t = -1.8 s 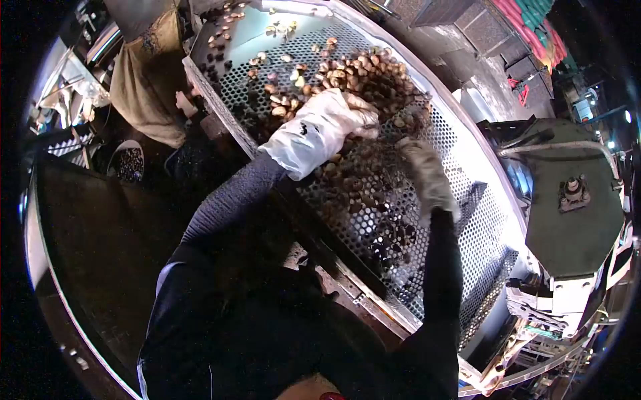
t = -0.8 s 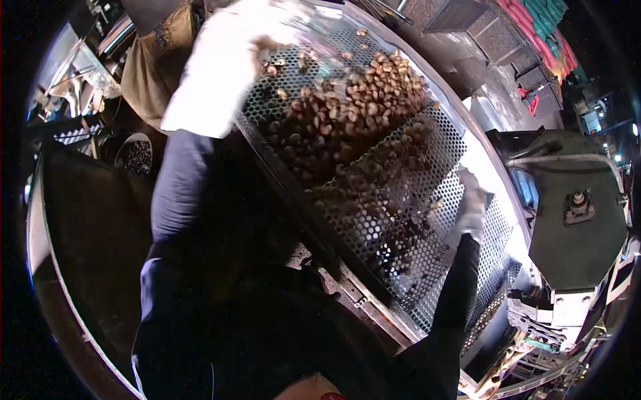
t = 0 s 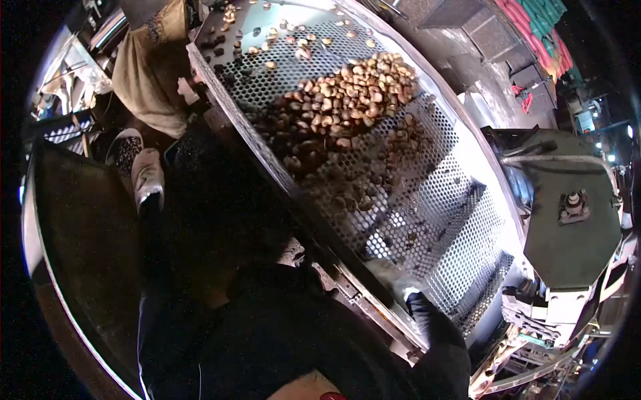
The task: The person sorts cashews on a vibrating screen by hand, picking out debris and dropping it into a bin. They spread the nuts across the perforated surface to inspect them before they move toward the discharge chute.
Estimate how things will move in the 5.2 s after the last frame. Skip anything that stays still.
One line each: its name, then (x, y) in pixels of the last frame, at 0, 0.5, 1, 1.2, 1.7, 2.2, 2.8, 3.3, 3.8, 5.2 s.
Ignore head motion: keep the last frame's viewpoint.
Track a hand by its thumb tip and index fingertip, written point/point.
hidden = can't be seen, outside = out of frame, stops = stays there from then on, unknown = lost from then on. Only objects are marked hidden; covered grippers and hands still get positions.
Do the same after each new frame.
pile of brown cashew nuts: (340, 105) (340, 105) (340, 105) (340, 105) (340, 105) (340, 105) (350, 90) (347, 105) (344, 106) (348, 103)
left hand: (158, 148)/(153, 149) (159, 145)/(154, 133) (325, 165)/(311, 115) (315, 163)/(279, 171) (374, 169)/(357, 159) (386, 153)/(412, 165) (313, 126)/(299, 90) (238, 96)/(263, 102) (239, 82)/(258, 112) (297, 108)/(318, 112)
right hand: (366, 263)/(367, 271) (406, 197)/(423, 187) (353, 268)/(356, 255) (357, 262)/(356, 254) (389, 116)/(378, 113) (488, 149)/(424, 104) (359, 147)/(391, 125) (403, 93)/(425, 85) (306, 186)/(300, 148) (290, 55)/(300, 59)

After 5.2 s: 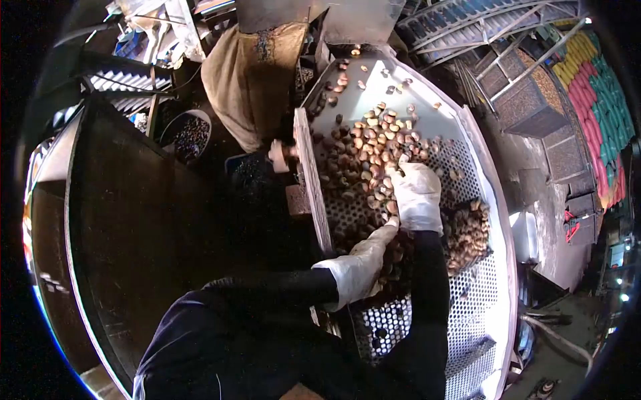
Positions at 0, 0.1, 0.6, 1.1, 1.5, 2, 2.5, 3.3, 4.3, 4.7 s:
pile of brown cashew nuts: (426, 240) (424, 239) (418, 246) (417, 244) (414, 247) (431, 246) (438, 241) (417, 249) (421, 251) (435, 235)
left hand: (380, 228)/(396, 235) (381, 225)/(395, 234) (386, 224)/(396, 234) (379, 217)/(392, 228) (371, 220)/(394, 230) (360, 256)/(384, 239) (369, 238)/(383, 244) (369, 246)/(388, 246) (360, 249)/(392, 245) (395, 216)/(424, 223)
right hand: (397, 171)/(404, 178) (397, 172)/(404, 177) (412, 176)/(415, 174) (426, 159)/(425, 157) (391, 124)/(373, 127) (417, 126)/(367, 132) (313, 142)/(324, 118) (432, 177)/(443, 183) (467, 191)/(475, 198) (417, 213)/(416, 211)

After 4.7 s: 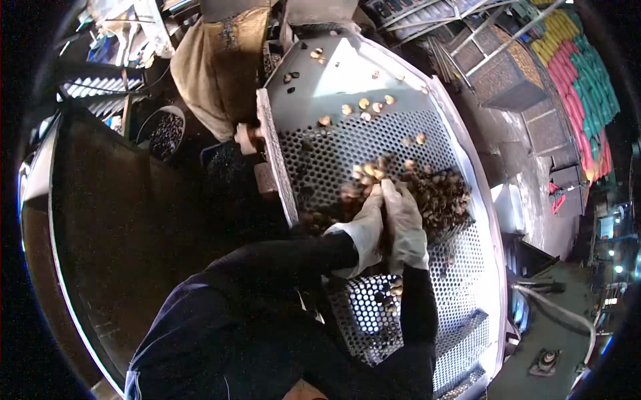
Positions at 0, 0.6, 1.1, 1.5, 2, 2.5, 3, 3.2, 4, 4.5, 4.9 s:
pile of brown cashew nuts: (411, 205) (395, 216) (387, 227) (392, 216) (395, 215) (391, 220) (387, 214) (387, 218) (383, 221) (399, 214) (386, 221)
left hand: (365, 187)/(397, 193) (333, 163)/(349, 189) (346, 192)/(363, 210) (335, 203)/(372, 205) (364, 141)/(385, 167) (340, 220)/(355, 201) (363, 172)/(380, 187) (337, 219)/(357, 209) (314, 212)/(344, 198) (353, 189)/(382, 195) (346, 177)/(369, 197)
right hand: (386, 181)/(388, 181) (392, 275)/(430, 240) (413, 163)/(449, 156) (399, 183)/(404, 182) (447, 159)/(460, 163) (391, 189)/(389, 184) (435, 170)/(447, 177) (410, 184)/(426, 191) (420, 180)/(433, 186) (385, 196)/(385, 191) (427, 181)/(437, 184)

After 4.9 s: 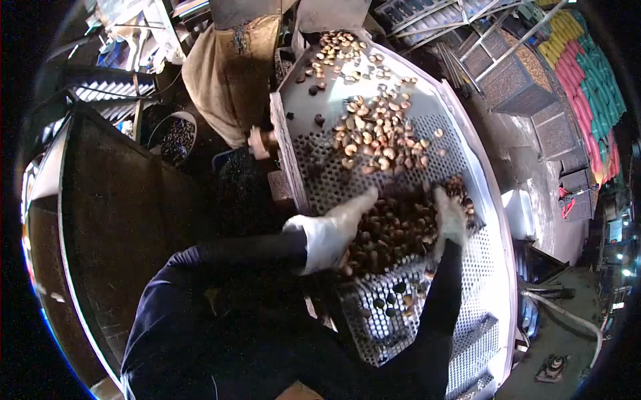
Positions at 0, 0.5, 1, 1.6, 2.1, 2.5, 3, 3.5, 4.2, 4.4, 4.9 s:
pile of brown cashew nuts: (399, 228) (408, 219) (388, 224) (391, 231) (391, 241) (387, 237) (387, 237) (387, 237) (392, 233) (393, 233) (412, 215)
left hand: (360, 185)/(382, 204) (350, 236)/(362, 216) (368, 155)/(371, 152) (369, 144)/(375, 135) (372, 124)/(362, 119) (365, 121)/(359, 122) (358, 128)/(351, 125) (345, 113)/(339, 111) (349, 138)/(340, 131) (379, 150)/(370, 141) (365, 206)/(385, 218)
right hand: (439, 188)/(449, 191) (378, 215)/(379, 210) (442, 195)/(447, 190) (414, 221)/(438, 213) (415, 229)/(436, 221) (409, 226)/(424, 224) (411, 229)/(428, 226) (409, 229)/(427, 224) (438, 213)/(443, 213) (459, 199)/(462, 185) (394, 207)/(396, 201)

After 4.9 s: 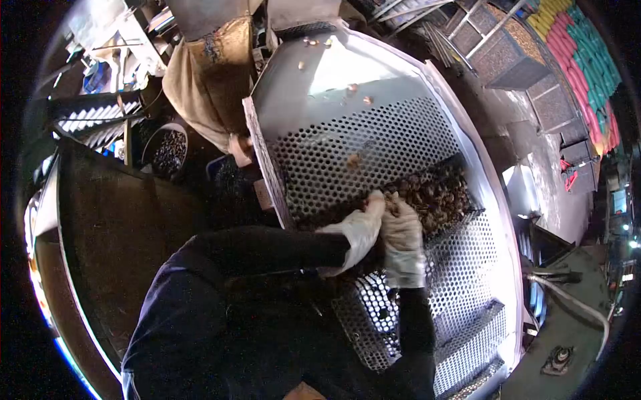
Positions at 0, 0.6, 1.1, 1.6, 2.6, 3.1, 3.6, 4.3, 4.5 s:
pile of brown cashew nuts: (406, 212) (393, 225) (402, 222) (387, 229) (380, 230) (378, 229) (391, 219) stops
left hand: (355, 207)/(379, 216) (338, 194)/(366, 220) (362, 205)/(370, 215) (364, 203)/(373, 220) (310, 147)/(300, 136) (216, 229)/(212, 233) (353, 126)/(342, 116) (358, 124)/(364, 106) (376, 146)/(376, 125)
right hand: (387, 204)/(390, 196) (443, 170)/(450, 170) (365, 215)/(366, 204) (422, 181)/(429, 183) (420, 180)/(430, 184) (396, 193)/(413, 194) (368, 222)/(402, 204) (360, 231)/(385, 219) (358, 236)/(380, 224)

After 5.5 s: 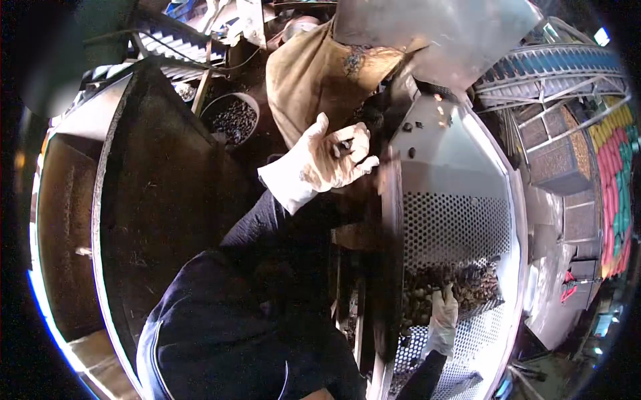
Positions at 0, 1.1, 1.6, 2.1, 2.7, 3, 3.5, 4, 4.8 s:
pile of brown cashew nuts: (446, 290) (430, 298) (454, 288) (451, 286) (446, 285) (449, 289) (442, 289) (443, 293) (449, 294)
handful of dark debris: (343, 149) hidden hidden hidden hidden hidden hidden hidden (426, 186)
left hand: (326, 111)/(357, 128) (375, 200)/(376, 151) (416, 254)/(386, 237) (419, 256)/(392, 239) (418, 258)/(391, 249) (436, 231)/(426, 216) (437, 212)/(431, 205) (466, 202)/(464, 196) (443, 169)/(452, 178)
right hand: (435, 291)/(447, 283) (464, 270)/(467, 268) (416, 279)/(418, 279) (433, 277)/(418, 269) (427, 276)/(432, 276) (399, 287)/(401, 282) (392, 295)/(394, 289) (394, 296)/(396, 290) (489, 277)/(477, 262)

